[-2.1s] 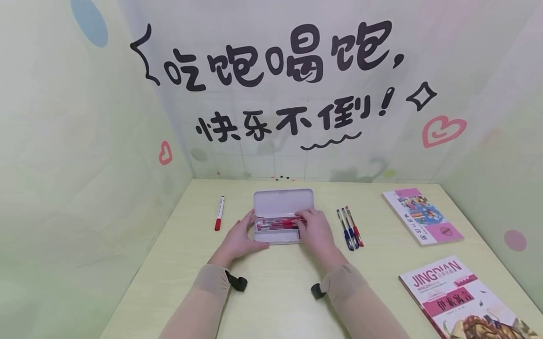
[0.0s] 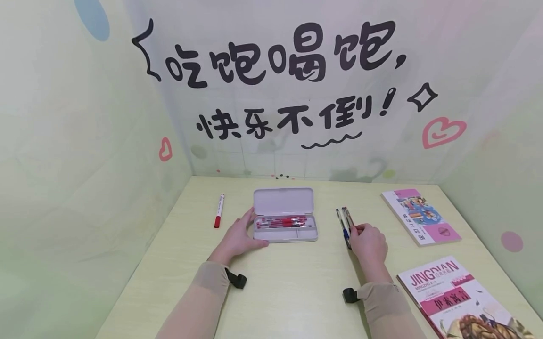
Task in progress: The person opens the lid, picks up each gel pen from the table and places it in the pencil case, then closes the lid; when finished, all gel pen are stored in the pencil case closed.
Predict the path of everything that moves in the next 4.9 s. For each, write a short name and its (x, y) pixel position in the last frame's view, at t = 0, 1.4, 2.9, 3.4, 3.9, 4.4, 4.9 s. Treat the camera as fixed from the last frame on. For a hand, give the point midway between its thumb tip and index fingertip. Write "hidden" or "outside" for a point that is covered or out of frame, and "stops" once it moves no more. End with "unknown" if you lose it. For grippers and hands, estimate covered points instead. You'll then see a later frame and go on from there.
red gel pen: (352, 225) (307, 213) (277, 218) (281, 220) stops
right hand: (357, 231) (315, 216) (284, 219) (289, 214) (324, 212) (348, 218) (355, 226)

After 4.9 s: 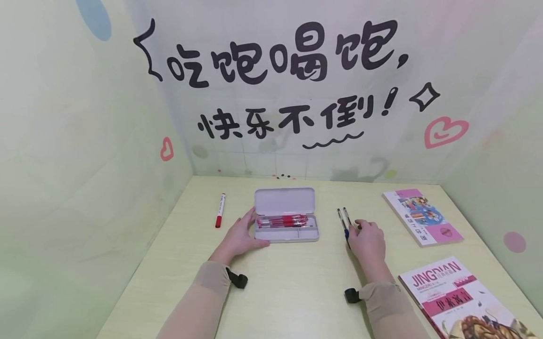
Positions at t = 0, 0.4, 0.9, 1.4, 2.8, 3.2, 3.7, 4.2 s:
blue gel pen: (351, 225) (352, 226) (353, 225) (341, 213) (277, 222) (276, 222) (281, 225) (281, 225)
right hand: (356, 226) (357, 229) (358, 231) (349, 219) (283, 222) (283, 224) (294, 218) (323, 216)

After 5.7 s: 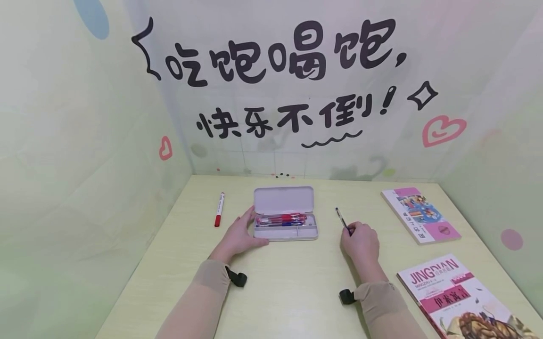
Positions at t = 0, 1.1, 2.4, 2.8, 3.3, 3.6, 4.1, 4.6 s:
blue gel pen: (344, 224) (298, 214) (275, 220) stops
right hand: (350, 232) (307, 217) (282, 221) (284, 212) (305, 185) (308, 183) (307, 188) (308, 206)

